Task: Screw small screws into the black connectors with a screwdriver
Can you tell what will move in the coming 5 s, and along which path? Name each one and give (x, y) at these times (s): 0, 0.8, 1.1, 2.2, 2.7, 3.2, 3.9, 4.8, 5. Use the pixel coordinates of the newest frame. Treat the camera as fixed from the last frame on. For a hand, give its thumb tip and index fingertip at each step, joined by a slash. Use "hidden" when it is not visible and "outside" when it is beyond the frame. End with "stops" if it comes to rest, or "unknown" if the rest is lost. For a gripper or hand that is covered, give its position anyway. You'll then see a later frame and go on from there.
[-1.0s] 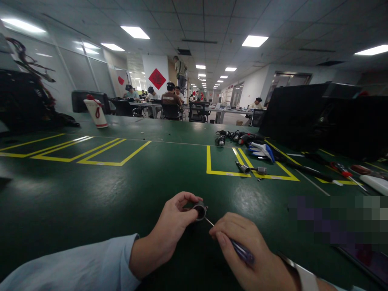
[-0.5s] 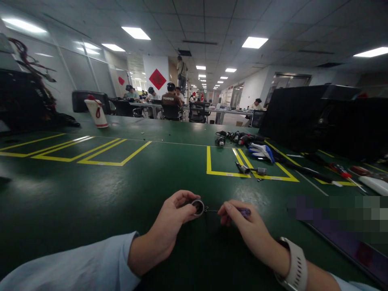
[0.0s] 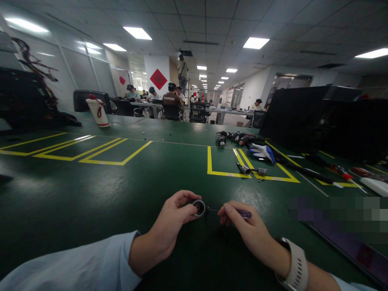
purple-handled screwdriver: (235, 213) (238, 215) (246, 213) (239, 228) (234, 243) (236, 213) (243, 211) (234, 242) (233, 240)
black connector with metal ring: (199, 208) (208, 210) (208, 213) (201, 205) (200, 210) (197, 203) (198, 204) (199, 210) (199, 210)
left hand: (200, 206)/(199, 198) (208, 211)/(209, 202) (209, 212)/(209, 203) (204, 206)/(204, 193) (204, 206)/(206, 199) (197, 205)/(200, 193) (200, 207)/(199, 194) (199, 210)/(205, 203) (200, 210)/(205, 201)
right hand: (223, 204)/(219, 220) (222, 206)/(220, 226) (229, 203)/(225, 224) (228, 221)/(216, 227) (221, 237)/(210, 236) (225, 202)/(219, 216) (237, 198)/(228, 216) (220, 235)/(210, 238) (221, 237)/(209, 236)

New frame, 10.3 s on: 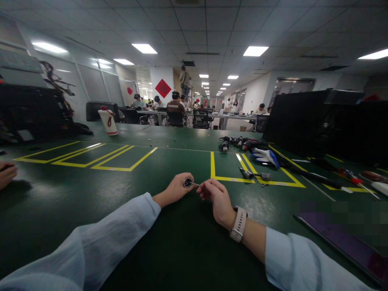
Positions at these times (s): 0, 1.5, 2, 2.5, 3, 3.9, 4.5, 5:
right hand: (205, 183)/(202, 188) (208, 184)/(204, 187) (204, 185)/(200, 193) (206, 185)/(203, 192) (207, 186)/(205, 192) (207, 183)/(204, 185) (210, 179)/(209, 184) (214, 177)/(213, 180)

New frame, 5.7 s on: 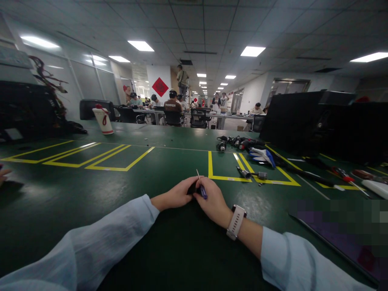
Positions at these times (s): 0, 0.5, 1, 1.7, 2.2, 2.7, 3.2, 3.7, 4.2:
purple-handled screwdriver: (202, 188) (240, 170) (250, 169) (236, 176) (232, 200) (258, 191) (257, 191) (254, 194) (226, 230)
black connector with metal ring: (193, 188) (236, 170) (238, 173) (231, 173) stops
black connector with metal ring: (244, 173) hidden hidden (245, 182) (210, 212) (209, 207) (210, 214) (209, 209) (208, 214)
left hand: (193, 196)/(205, 180) (195, 196)/(205, 182) (196, 196)/(205, 184) (199, 193)/(205, 177) (209, 222)/(215, 210) (206, 217)/(212, 202) (204, 220)/(213, 204) (206, 218)/(213, 201) (201, 217)/(212, 210)
right hand: (198, 194)/(196, 189) (237, 173)/(237, 172) (245, 169)/(247, 170) (234, 177)/(238, 178) (224, 201)/(225, 203) (255, 191)/(256, 189) (256, 191)/(256, 191) (254, 193)/(252, 192) (227, 234)/(219, 228)

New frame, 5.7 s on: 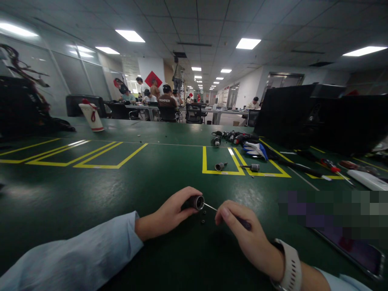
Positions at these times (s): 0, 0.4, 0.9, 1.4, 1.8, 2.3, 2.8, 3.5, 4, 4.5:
purple-handled screwdriver: (233, 217) (227, 213) (227, 212) (227, 209) (231, 208) (231, 207) (233, 206) (231, 211) (232, 209) (231, 215)
black connector with metal ring: (198, 202) (196, 212) (198, 214) (199, 214) (197, 207) (192, 196) (199, 206) (190, 192) (193, 195) (193, 196)
left hand: (194, 210)/(202, 199) (197, 221)/(203, 215) (196, 220)/(203, 218) (197, 219)/(207, 208) (196, 214)/(204, 205) (195, 204)/(198, 190) (203, 216)/(207, 201) (194, 199)/(194, 185) (194, 198)/(196, 187) (195, 200)/(197, 187)
right hand: (221, 208)/(217, 226) (220, 200)/(216, 221) (221, 196)/(218, 216) (223, 193)/(224, 211) (222, 195)/(226, 213) (221, 197)/(224, 213) (221, 196)/(224, 211) (219, 198)/(224, 218) (224, 196)/(229, 210) (215, 205)/(220, 229)

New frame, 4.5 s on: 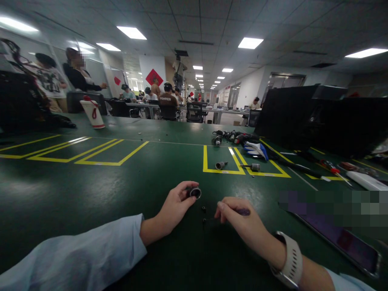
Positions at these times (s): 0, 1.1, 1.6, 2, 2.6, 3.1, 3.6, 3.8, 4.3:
purple-handled screwdriver: (233, 213) (226, 210) (224, 208) (216, 204) (215, 206) (205, 199) (235, 211) (232, 224) (227, 233)
black connector with metal ring: (195, 193) (194, 192) (193, 190) (187, 192) (187, 194) (186, 193) (195, 204) (197, 207) (196, 208)
left hand: (197, 198)/(199, 185) (196, 199)/(198, 185) (196, 195)/(195, 182) (189, 197)/(188, 185) (188, 198)/(188, 187) (188, 196)/(187, 185) (195, 208)/(199, 194) (200, 212)/(202, 198) (199, 210)/(201, 199)
right hand: (217, 203)/(222, 226) (219, 200)/(215, 210) (212, 200)/(211, 211) (203, 198)/(203, 208) (202, 201)/(200, 210) (192, 195)/(194, 210) (222, 199)/(219, 215) (217, 214)/(217, 228) (214, 223)/(211, 236)

